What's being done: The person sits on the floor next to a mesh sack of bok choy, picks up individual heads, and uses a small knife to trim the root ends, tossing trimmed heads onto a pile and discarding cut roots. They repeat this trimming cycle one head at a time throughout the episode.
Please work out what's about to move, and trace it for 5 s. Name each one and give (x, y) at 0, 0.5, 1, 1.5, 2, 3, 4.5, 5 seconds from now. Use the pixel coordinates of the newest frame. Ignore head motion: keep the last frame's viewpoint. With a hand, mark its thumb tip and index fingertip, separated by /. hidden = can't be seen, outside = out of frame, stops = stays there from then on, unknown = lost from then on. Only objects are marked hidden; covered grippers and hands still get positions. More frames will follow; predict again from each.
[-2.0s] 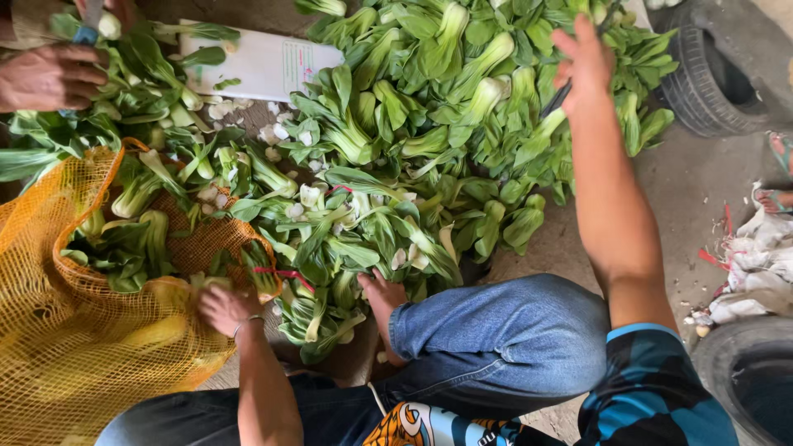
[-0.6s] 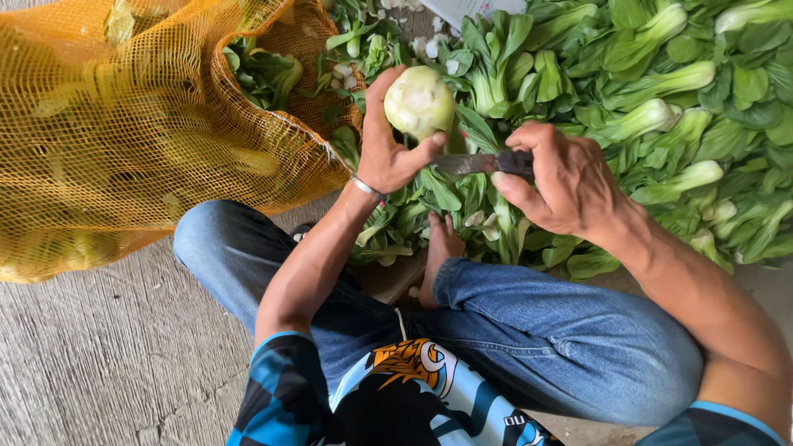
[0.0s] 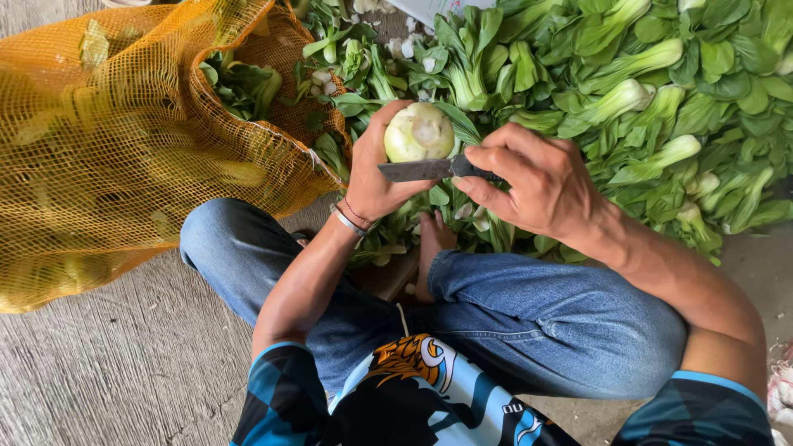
small black-handled knife: (446, 167) (442, 175) (440, 191) (457, 181) (488, 116) (467, 173) (648, 144) (469, 179)
large bok choy head: (419, 135) (413, 148) (407, 170) (406, 189) (418, 211) (435, 192) (645, 71) (594, 77)
left hand: (442, 174)/(407, 102) (436, 182)/(406, 114) (433, 200)/(410, 134) (434, 214)/(415, 147) (436, 236)/(423, 166) (442, 221)/(440, 163) (374, 156)/(348, 129) (302, 170)/(291, 173)
right hand: (459, 186)/(474, 155) (456, 191)/(468, 161) (459, 203)/(469, 174) (467, 198)/(479, 167) (495, 138)/(515, 120) (452, 218)/(463, 168) (717, 70)/(696, 74) (463, 202)/(466, 180)

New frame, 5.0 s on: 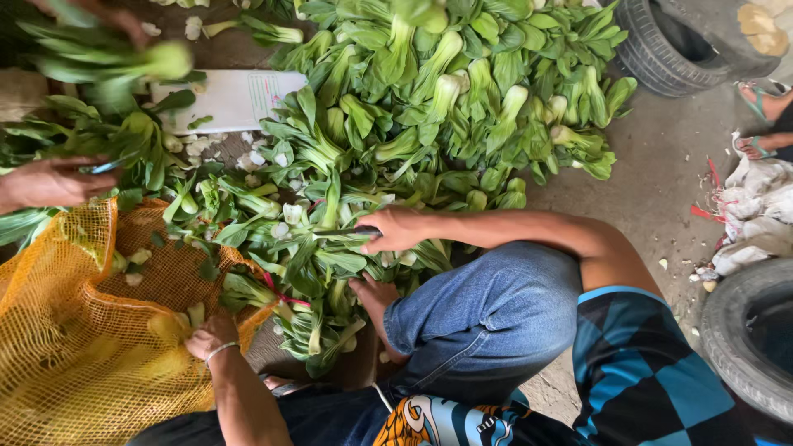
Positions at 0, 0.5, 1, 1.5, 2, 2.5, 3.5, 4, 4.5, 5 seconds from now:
small black-handled knife: (359, 232) (363, 250) (372, 245) (376, 250) (371, 255) (371, 243) (317, 266) (308, 264) (305, 282) (318, 214)
orange mesh sack: (105, 341) (104, 353) outside outside outside outside outside stops
bok choy head: hidden hidden hidden hidden (167, 335) (164, 308) (280, 258) (283, 262) (292, 274) (293, 301)
left hand: (223, 313)/(216, 321) (243, 330)/(238, 336) (206, 329)/(186, 325) (172, 341)/(141, 316) (162, 329)/(113, 364) (191, 303)/(144, 309) (322, 270)/(294, 234) (328, 277)/(292, 238) (331, 289)/(296, 250) (333, 306)/(297, 269)
right hand: (365, 254)/(359, 233) (375, 268)/(367, 250) (380, 262)/(372, 242) (383, 267)/(375, 243) (381, 272)/(374, 252) (380, 260)/(372, 241) (336, 272)/(330, 239) (327, 273)/(321, 238) (324, 284)/(319, 252) (325, 226)/(338, 199)

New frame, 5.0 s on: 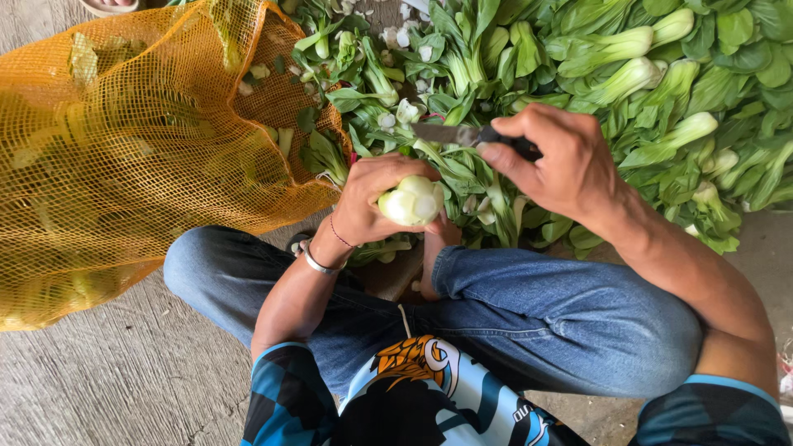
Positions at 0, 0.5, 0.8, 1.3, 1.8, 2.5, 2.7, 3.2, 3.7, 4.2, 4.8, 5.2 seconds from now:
small black-handled knife: (477, 135) (474, 165) (494, 145) (527, 111) (516, 135) (517, 134) (524, 114) (527, 109) (485, 166) (464, 176) (462, 181) (495, 147)
orange mesh sack: (136, 161) (136, 161) (136, 161) (134, 159) (120, 182) (177, 152) stops
bok choy head: (411, 202) (444, 200) hidden hidden hidden hidden hidden hidden hidden hidden hidden hidden
bok choy head: hidden hidden hidden hidden (256, 155) (315, 107) (414, 91) (475, 141) (443, 138) (442, 151) (438, 161) (436, 179)
left hand: (441, 229)/(433, 176) (436, 201)/(431, 164) (319, 162)/(290, 133) (285, 169)/(279, 161) (244, 171)/(238, 158) (305, 118)/(297, 114) (372, 144)/(373, 115) (476, 215)/(459, 120) (479, 170)/(446, 117) (472, 192)/(450, 124) (463, 201)/(440, 131) (462, 209)/(443, 144)
right hand: (478, 151)/(503, 132) (461, 183)/(469, 175) unknown

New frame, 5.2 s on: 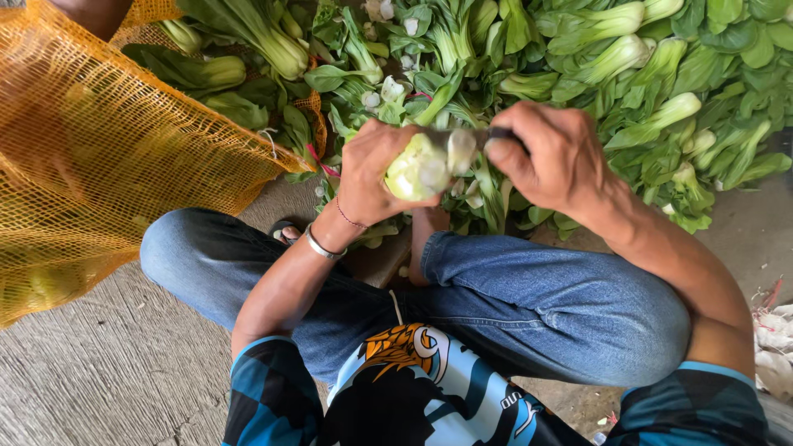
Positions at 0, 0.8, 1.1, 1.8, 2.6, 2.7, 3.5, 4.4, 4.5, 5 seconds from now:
small black-handled knife: (477, 136) (474, 111) (449, 159) (571, 78) (462, 194) (463, 192) (468, 114) (466, 151) (468, 152) (482, 125)
bok choy head: (416, 170) (417, 155) (428, 189) hidden hidden hidden hidden hidden hidden hidden
bok choy head: hidden hidden hidden hidden (261, 93) (261, 89) (356, 66) (427, 142) (425, 145) (415, 141)
left hand: (443, 200)/(423, 133) (447, 183)/(418, 124) (445, 217)/(427, 140) (361, 155)/(336, 125) (277, 99)/(241, 89) (277, 97)/(239, 83) (363, 96)/(333, 40) (435, 178)/(435, 106) (428, 178)/(432, 116) (433, 178)/(423, 119)
right hand: (495, 152)/(508, 142) (484, 122)/(492, 113) (436, 187)/(438, 157) (547, 81)/(539, 74) (460, 207)/(454, 197) (461, 206)/(457, 195) (472, 130)/(484, 92) (452, 172)/(454, 117) (458, 171)/(460, 127) (449, 169)/(456, 127)

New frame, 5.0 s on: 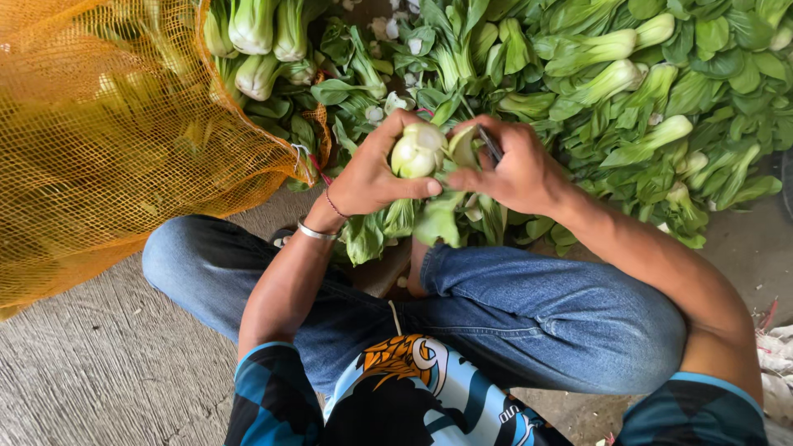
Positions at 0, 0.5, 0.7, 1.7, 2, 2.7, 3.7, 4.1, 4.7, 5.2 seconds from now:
small black-handled knife: (484, 138) (496, 117) (449, 166) (443, 179) (446, 181) (479, 152) (440, 187) (454, 176) (475, 148) (489, 162)
bok choy head: (419, 151) (397, 129) (409, 138) (420, 162) (424, 171) (425, 171) (416, 158) (412, 163) (418, 181) (449, 179)
left hand: (436, 188)/(427, 131) (427, 158)/(399, 92) (437, 169)/(409, 102) (434, 183)/(418, 127) (438, 191)/(424, 135) (451, 203)/(424, 106) (435, 181)/(409, 117) (433, 183)/(407, 117) (446, 207)/(411, 110) (461, 205)/(451, 124)
right hand: (452, 179)/(458, 139) (500, 131)/(511, 105) (464, 172)/(482, 151) (453, 190)/(479, 159) (455, 190)/(479, 159) (504, 166)/(508, 158) (450, 200)/(477, 167) (457, 189)/(484, 162) (488, 160)/(501, 147) (457, 192)/(463, 154)

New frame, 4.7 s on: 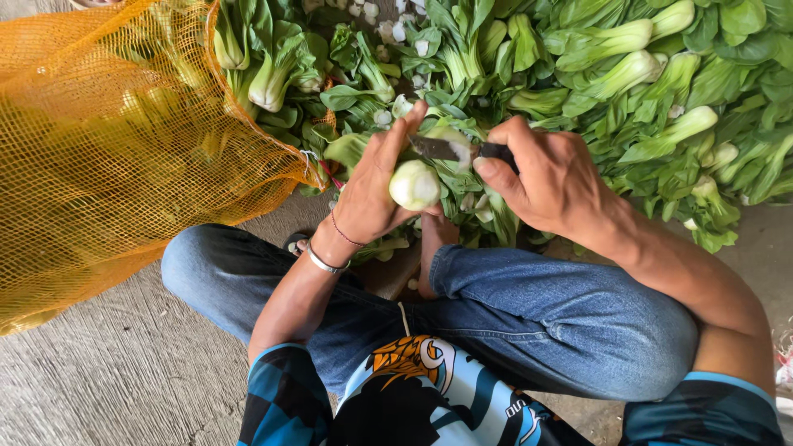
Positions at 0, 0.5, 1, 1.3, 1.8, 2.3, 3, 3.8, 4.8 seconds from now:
small black-handled knife: (471, 151) (487, 164) (580, 156) (698, 91) (523, 137) (513, 138) (516, 149) (484, 186) (478, 178)
bok choy head: (414, 186) (448, 182) (502, 101) hidden hidden hidden hidden hidden hidden
bok choy head: hidden hidden hidden hidden (311, 152) (317, 149) (420, 149) (427, 164) (441, 222)
left hand: (444, 211)/(401, 117) (462, 207)/(449, 126) (405, 195)/(416, 163) (356, 158)/(329, 133) (280, 175)/(268, 168) (331, 163)/(304, 152) (434, 168)/(410, 130) (436, 196)/(439, 147) (450, 257)/(461, 204)
right hand: (483, 163)/(498, 149) (455, 195)/(462, 157) (555, 87)/(545, 104) (731, 23)/(714, 15) (503, 155)/(498, 136) (497, 161)/(489, 142) (477, 173)/(477, 130) (485, 205)/(502, 165) (485, 189)/(518, 174)

